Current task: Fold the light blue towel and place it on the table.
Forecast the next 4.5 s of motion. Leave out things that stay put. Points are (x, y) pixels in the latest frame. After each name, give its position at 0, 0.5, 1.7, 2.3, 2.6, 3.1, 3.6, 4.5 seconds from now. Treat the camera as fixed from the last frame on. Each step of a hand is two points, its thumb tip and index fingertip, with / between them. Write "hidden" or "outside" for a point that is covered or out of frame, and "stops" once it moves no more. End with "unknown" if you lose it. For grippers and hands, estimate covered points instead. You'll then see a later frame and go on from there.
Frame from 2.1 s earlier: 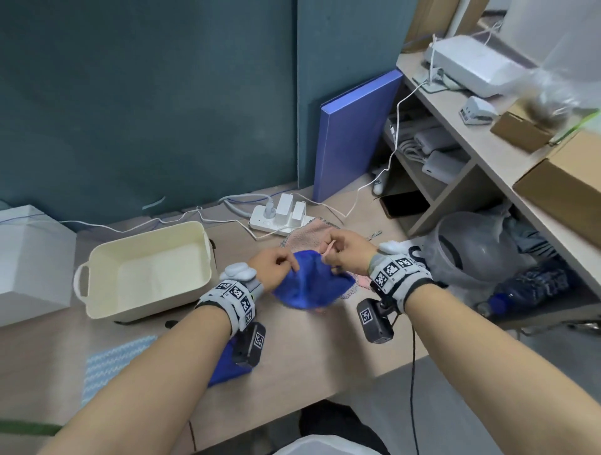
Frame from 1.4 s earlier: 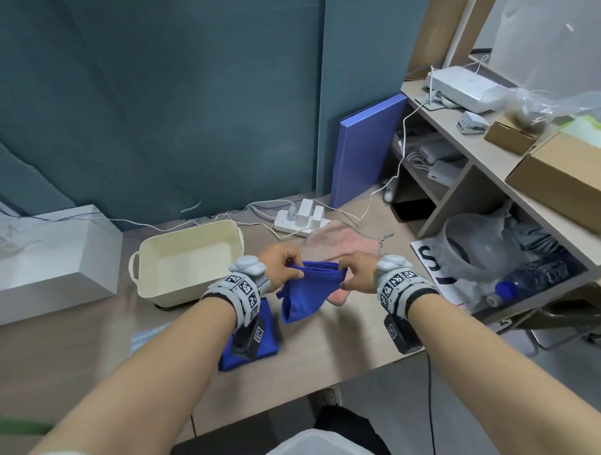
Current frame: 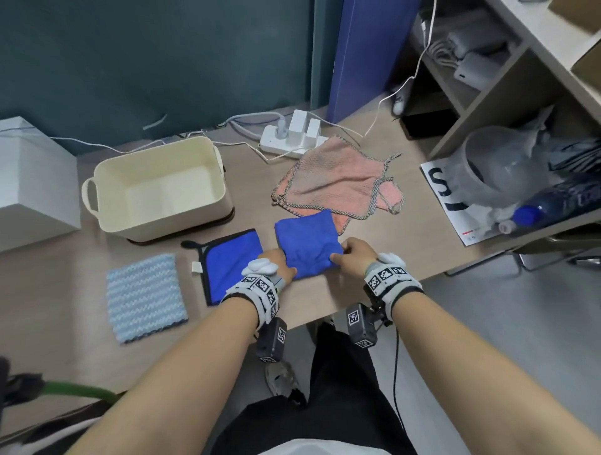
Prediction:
plain blue towel: (308, 243) (317, 243) (292, 234) (285, 242) (295, 241) (311, 235) (293, 206) (289, 258)
left hand: (293, 267)/(283, 266) (321, 264)/(300, 243) (273, 239)/(279, 238) (267, 233)/(262, 235) (277, 238)/(261, 241) (296, 231)/(276, 236) (278, 231)/(275, 218) (287, 279)/(275, 241)
right hand: (332, 258)/(340, 257) (333, 228)/(335, 225) (319, 237)/(311, 214) (326, 234)/(325, 226) (327, 236)/(338, 227) (341, 225)/(349, 215) (337, 210)/(327, 199) (317, 257)/(296, 246)

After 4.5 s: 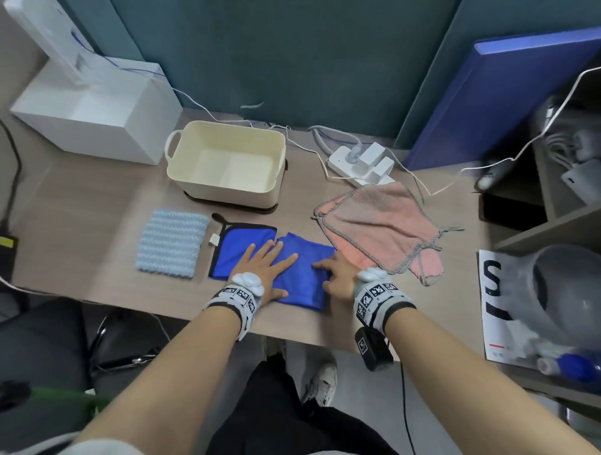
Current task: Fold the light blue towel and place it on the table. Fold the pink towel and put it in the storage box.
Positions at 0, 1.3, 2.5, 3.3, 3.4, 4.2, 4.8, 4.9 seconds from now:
plain blue towel: (302, 272) (295, 277) stops
dusty pink towel with gray trim: (380, 225) (376, 211) (394, 208) (399, 258) (399, 256) (410, 244) (427, 265) (435, 256)
left hand: (288, 290)/(296, 251) (314, 249)/(313, 230) (348, 205)/(359, 201) (400, 221)/(411, 223) (405, 221)/(414, 221) (393, 216)/(392, 215) (399, 224)/(427, 209) (408, 213)/(434, 208)
right hand: (325, 285)/(313, 265) (365, 242)/(357, 237) (384, 247)/(407, 246) (435, 219)/(434, 207) (431, 222)/(426, 209) (447, 212)/(458, 214) (472, 243)/(477, 218) (484, 239)/(487, 226)

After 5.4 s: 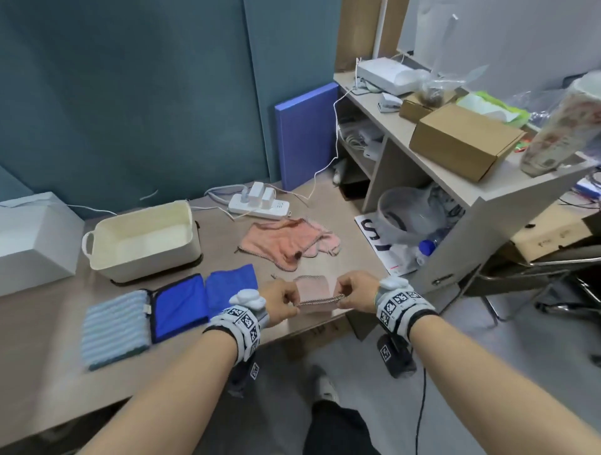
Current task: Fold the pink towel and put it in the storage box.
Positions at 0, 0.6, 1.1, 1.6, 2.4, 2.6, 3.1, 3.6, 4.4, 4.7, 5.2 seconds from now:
dusty pink towel with gray trim: (316, 293) (311, 309) (312, 311) (293, 303) stops
salmon towel with gray trim: (282, 240) (282, 240) (282, 240) (282, 240) (277, 215) (276, 213) (276, 246) (278, 259) (281, 219) (308, 210) (339, 192)
left hand: (298, 314)/(297, 309) (291, 296)/(289, 295) (305, 329)/(301, 309) (289, 296)/(279, 286) (290, 260)/(289, 254) (283, 254)/(285, 250) (273, 248)/(273, 244) (274, 257)/(271, 255) (262, 201)/(263, 203) (283, 189)/(285, 189) (313, 186)/(320, 175)
right hand: (340, 310)/(341, 304) (324, 295)/(328, 290) (319, 306)/(325, 299) (305, 281)/(302, 272) (302, 243)/(296, 244) (303, 247)/(300, 243) (289, 253)/(291, 246) (294, 230)/(284, 230) (307, 200)/(315, 193) (328, 187)/(339, 181) (360, 186)/(360, 177)

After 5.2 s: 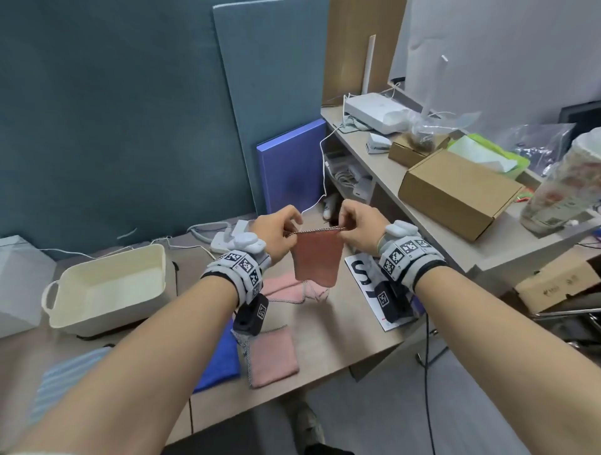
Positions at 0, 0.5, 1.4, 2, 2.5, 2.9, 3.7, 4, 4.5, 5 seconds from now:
salmon towel with gray trim: (317, 255) (332, 350) (331, 350) (308, 342) (271, 360) stops
light pink towel with gray trim: (291, 290) (291, 290) (291, 290) (291, 290) (291, 290) (291, 290) (274, 290) (267, 286) (271, 244) (280, 249)
left hand: (292, 240)/(299, 228) (310, 358)/(318, 350) (327, 339)/(326, 320) (303, 342)/(287, 323) (259, 364)/(245, 349) (263, 328)/(250, 320) (249, 288)/(243, 289) (227, 285)/(228, 278) (226, 251)/(233, 241) (234, 243)/(228, 235)
right hand: (344, 240)/(344, 231) (355, 362)/(354, 356) (338, 334)/(346, 323) (321, 341)/(326, 332) (291, 363)/(289, 330) (290, 318)/(294, 301) (301, 288)/(295, 287) (298, 283)/(300, 279) (309, 248)/(302, 236) (302, 247)/(306, 237)

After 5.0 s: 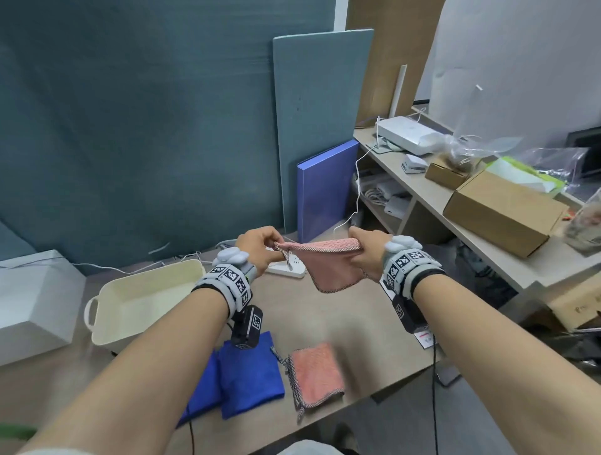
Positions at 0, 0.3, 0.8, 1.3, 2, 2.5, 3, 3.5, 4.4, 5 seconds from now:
light pink towel with gray trim: (329, 262) (329, 256) (335, 259) (330, 262) (329, 277) (326, 309) (324, 305) (327, 301) (331, 292) (330, 285)
left hand: (287, 256)/(281, 248) (292, 237)/(281, 255) (290, 241)/(297, 244) (293, 237)/(299, 241) (297, 285)/(292, 291) (294, 304)/(289, 306) (290, 289)/(283, 291) (302, 314)/(294, 302) (321, 286)/(325, 283) (324, 280)/(324, 277)
right hand: (354, 260)/(358, 250) (348, 259)/(356, 258) (354, 249)/(358, 256) (373, 245)/(369, 242) (366, 283)/(370, 283) (363, 300)/(361, 297) (354, 285)/(356, 282) (356, 296)/(372, 297) (324, 280)/(324, 268) (334, 284)/(334, 280)

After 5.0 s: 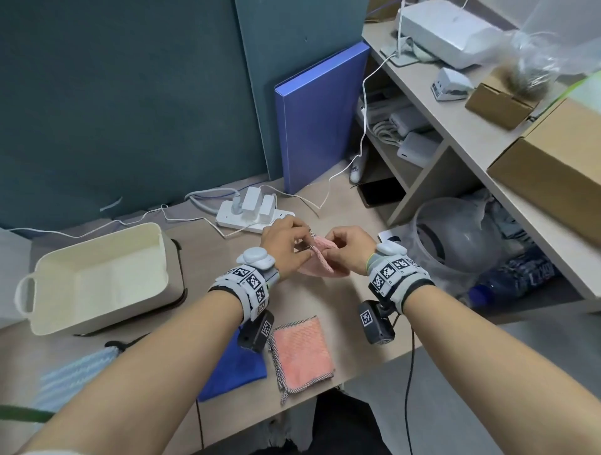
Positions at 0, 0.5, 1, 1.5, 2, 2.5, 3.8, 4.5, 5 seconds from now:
light pink towel with gray trim: (320, 257) (317, 263) (316, 263) (311, 266) (308, 263) (299, 262) (297, 312) (304, 345) (305, 351)
left hand: (312, 255)/(312, 250) (309, 255)/(308, 251) (308, 253)/(305, 249) (303, 262)/(300, 258) (284, 245)/(278, 243) (296, 264)/(279, 249) (276, 298)/(268, 303) (285, 341)/(257, 331) (301, 356)/(263, 349)
right hand: (325, 256)/(325, 251) (327, 253)/(322, 247) (333, 251)/(330, 247) (336, 253)/(320, 262) (320, 255)/(329, 246) (307, 264)/(316, 255) (314, 304)/(318, 296) (320, 340)/(312, 306) (312, 359)/(320, 335)

